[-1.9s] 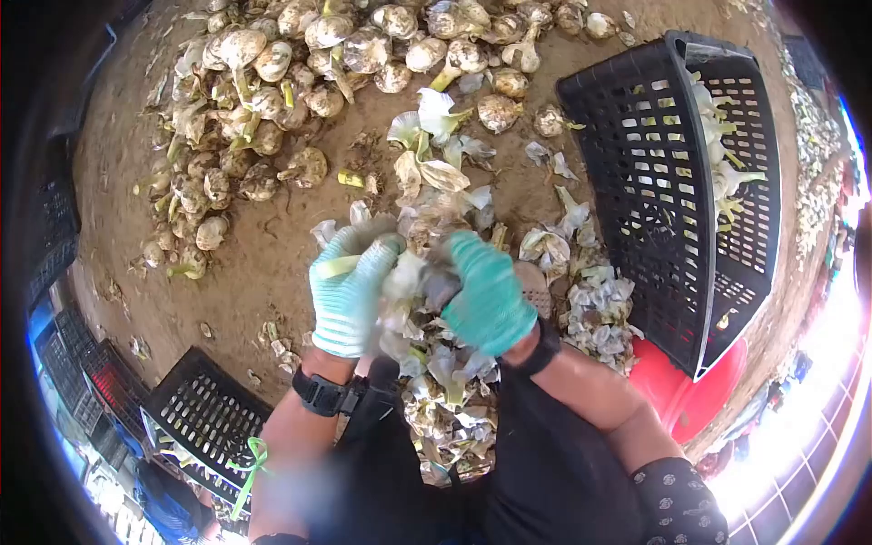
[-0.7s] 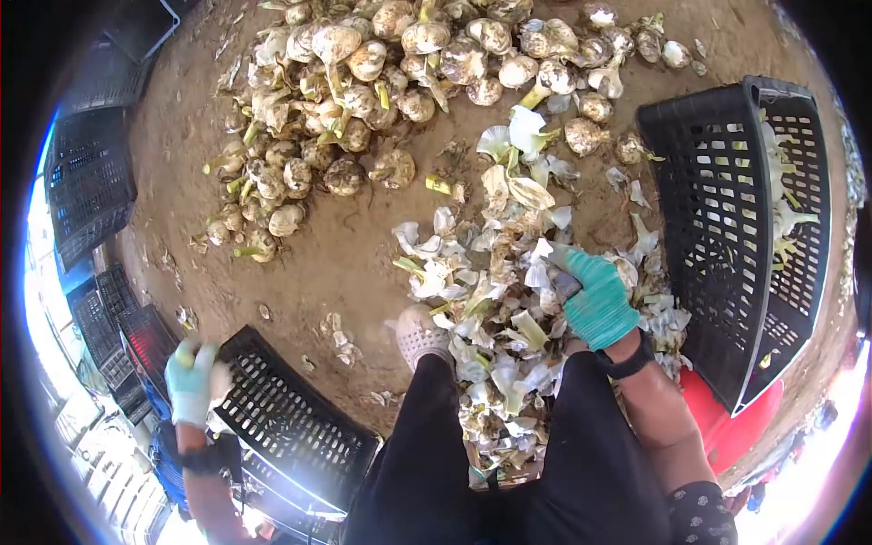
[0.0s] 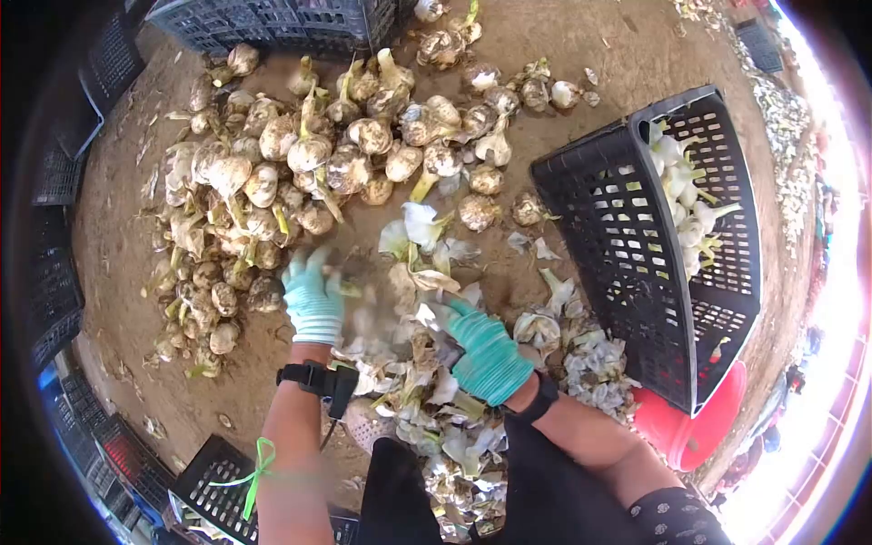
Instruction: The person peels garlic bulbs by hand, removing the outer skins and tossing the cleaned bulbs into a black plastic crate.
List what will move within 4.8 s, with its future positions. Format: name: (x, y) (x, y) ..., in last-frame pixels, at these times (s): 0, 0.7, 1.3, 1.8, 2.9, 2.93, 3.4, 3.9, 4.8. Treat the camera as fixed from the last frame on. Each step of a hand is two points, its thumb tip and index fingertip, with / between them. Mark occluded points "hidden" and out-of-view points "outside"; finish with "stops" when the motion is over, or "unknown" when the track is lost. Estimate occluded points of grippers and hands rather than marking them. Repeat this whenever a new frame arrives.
garlic bulb with long stem: (324, 277) (420, 371) (422, 385) (421, 391) (421, 373) (420, 372) (405, 368) (417, 376) (434, 349)
small dark knife: (447, 350) (448, 364) (477, 346) (462, 375) (469, 372) (469, 372) (469, 391) (465, 378) (473, 372)
left hand: (335, 278)/(323, 251) (439, 390)/(412, 325) (421, 401)/(403, 328) (418, 409)/(425, 341) (440, 402)/(422, 346) (438, 402)/(420, 346) (403, 389)/(405, 338) (432, 408)/(417, 346) (408, 370)/(404, 339)
right hand: (446, 342)/(433, 315) (428, 360)/(437, 346) (472, 342)/(464, 326) (441, 375)/(441, 360) (451, 374)/(452, 361) (450, 375)/(452, 361) (459, 377)/(455, 362) (454, 361)/(445, 343) (475, 353)/(475, 341)

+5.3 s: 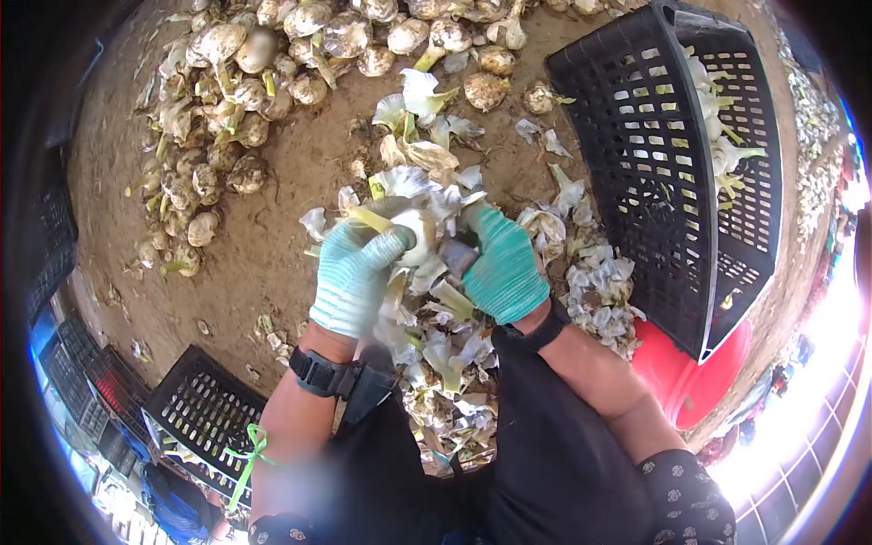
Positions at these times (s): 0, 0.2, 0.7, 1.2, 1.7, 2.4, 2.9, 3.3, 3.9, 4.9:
garlic bulb with long stem: (413, 236) (418, 250) (408, 242) (366, 235) (755, 163) hidden hidden hidden hidden hidden
garlic bulb with short stem: (308, 89) (308, 89) (308, 89) (308, 89) (308, 89) (308, 89) (414, 237) (411, 241) (396, 241) (397, 227)
small dark knife: (458, 255) (486, 219) (447, 264) (439, 258) hidden hidden (487, 224) (480, 228) (469, 241) (476, 237)
left hand: (405, 233)/(405, 203) (401, 247)/(404, 210) (381, 213)/(397, 202) (333, 191)/(364, 198) (548, 76)/(530, 20) (386, 92)/(367, 32) (448, 271)/(434, 199) (435, 274)/(428, 208) (393, 244)/(408, 206) (408, 237)/(402, 189)
right hand: (447, 248)/(452, 209) (487, 218)/(489, 190) (434, 247)/(447, 233) (437, 236)/(423, 177) (437, 254)/(427, 232) (480, 192)/(475, 169) (469, 218)/(469, 203) (456, 217)/(462, 223) (454, 231)/(452, 215) (471, 219)/(468, 208)

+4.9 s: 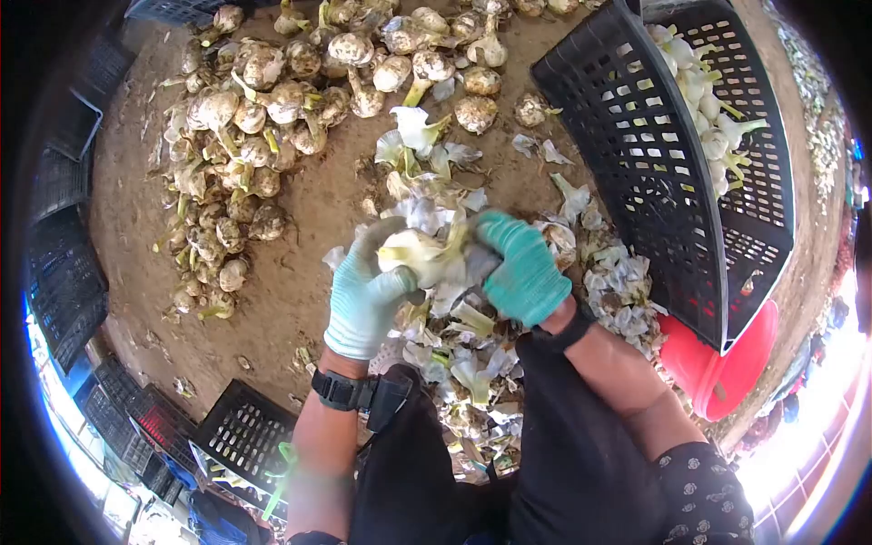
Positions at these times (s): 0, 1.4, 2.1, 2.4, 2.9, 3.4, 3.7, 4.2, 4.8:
garlic bulb with short stem: (411, 258) (398, 261) (405, 277) (404, 274) (395, 276) (409, 285) (412, 278) (386, 274) (399, 265)
small dark knife: (478, 264) (448, 284) (458, 275) (462, 285) (475, 264) (459, 279) (462, 277) (447, 305) (460, 291)
left hand: (412, 275)/(405, 228) (362, 232)/(399, 217) (391, 235)/(401, 237) (395, 237)/(397, 237) (372, 235)/(384, 236) (400, 241)/(406, 236) (390, 240)/(400, 241) (332, 227)/(373, 233) (374, 223)/(390, 226)
right hand: (471, 249)/(467, 238) (434, 281)/(435, 250) (434, 269)/(430, 244) (443, 271)/(449, 249) (461, 248)/(461, 243) (433, 279)/(429, 261) (446, 271)/(433, 244) (433, 282)/(428, 267) (449, 268)/(447, 245)

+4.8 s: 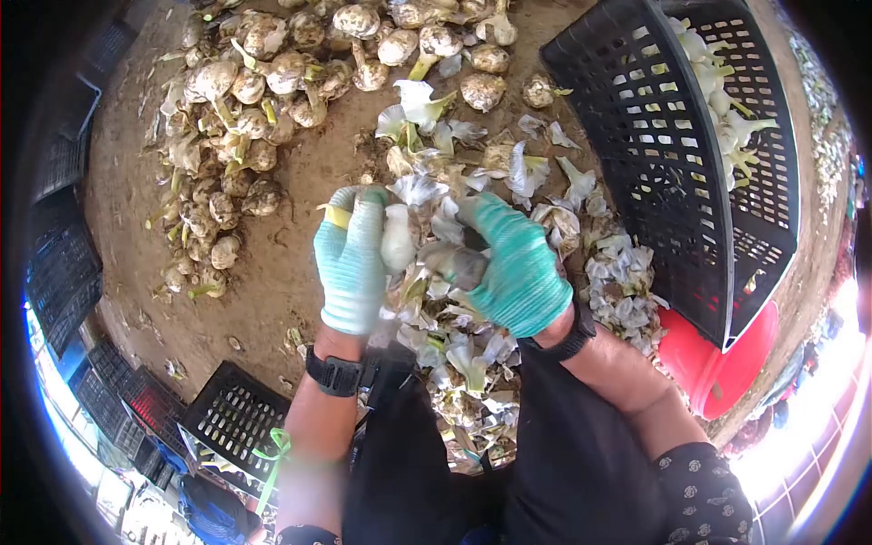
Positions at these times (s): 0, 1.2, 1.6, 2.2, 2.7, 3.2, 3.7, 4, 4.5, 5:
garlic bulb with short stem: (396, 241) (365, 216) (198, 475) hidden hidden hidden hidden hidden hidden hidden
small dark knife: (462, 268) (501, 219) (545, 144) (490, 4) (457, 16) hidden hidden hidden hidden hidden
left hand: (373, 193)/(389, 198) (325, 183)/(356, 172) (188, 452)/(182, 448) (362, 14)/outside (404, 4)/outside (365, 54)/(377, 17) (411, 260)/(390, 202) (481, 410)/(473, 374) (504, 444)/(510, 427) (487, 533)/(493, 514)
right hand: (451, 243)/(450, 219) (489, 217)/(487, 201) (539, 151)/(536, 124) (481, 2)/outside (450, 11)/outside (377, 178)/(360, 149) (482, 214)/(477, 184) (502, 371)/(492, 335) (704, 468)/(693, 456) (717, 458)/(713, 449)

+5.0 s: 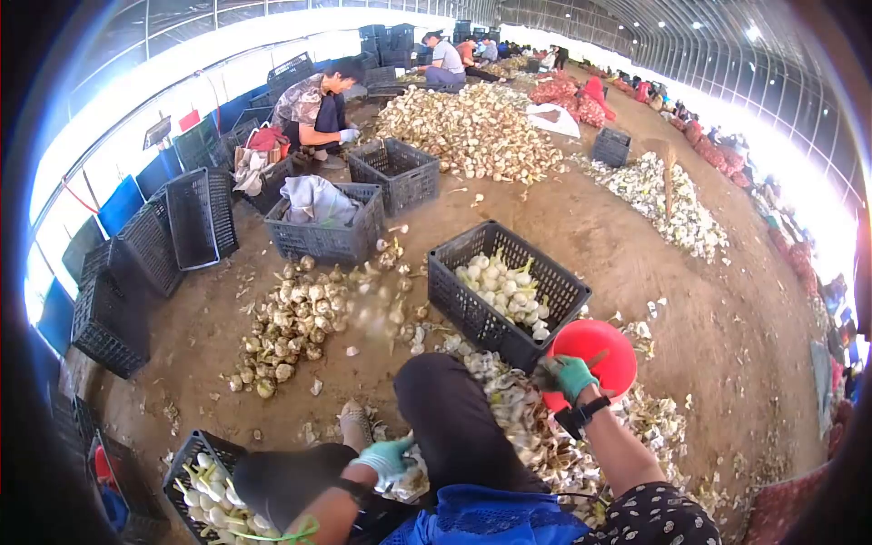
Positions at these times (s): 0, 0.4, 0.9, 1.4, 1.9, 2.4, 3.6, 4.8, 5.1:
left hand: (412, 462)/(413, 441) (188, 365)/(189, 341) (298, 300)/(292, 290) (330, 269)/(322, 261) (336, 274)/(332, 268) (338, 284)/(339, 282) (285, 276)/(281, 265) (313, 269)/(311, 266) (325, 267)/(317, 260)
right hand: (549, 361)/(544, 362) (469, 275)/(465, 276) (400, 255)/(404, 257) (383, 233)/(389, 235) (390, 240)/(392, 238) (371, 265)/(373, 265) (393, 218)/(396, 220) (402, 247)/(407, 246) (433, 266)/(439, 264)

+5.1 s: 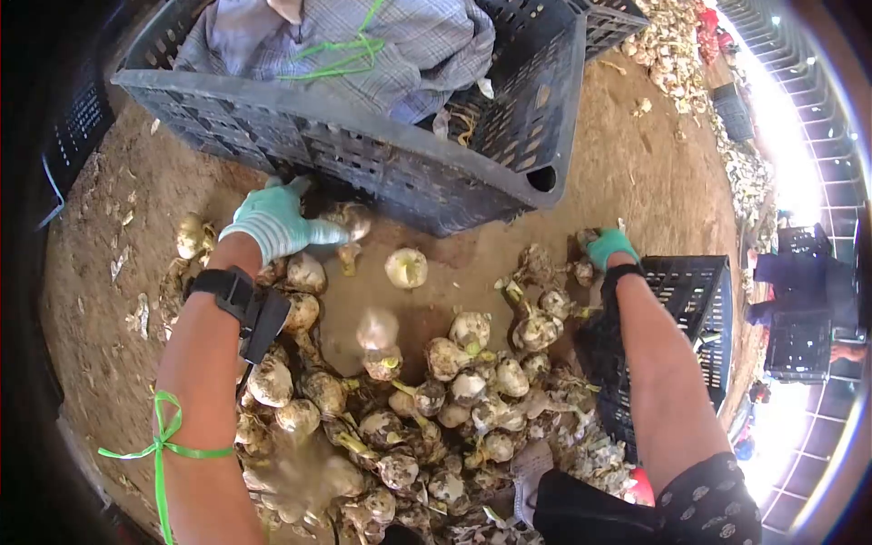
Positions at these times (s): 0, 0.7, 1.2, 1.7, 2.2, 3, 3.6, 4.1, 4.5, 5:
small dark knife: hidden hidden (504, 329) (570, 543) hidden outside outside outside (504, 541) outside
left hand: (335, 238)/(297, 179) (393, 261)/(359, 209) (426, 379)/(406, 340) outside/(430, 539) unknown
right hand: (589, 249)/(591, 236) (519, 180)/(522, 160) (494, 333)/(493, 308) outside/(545, 538) unknown

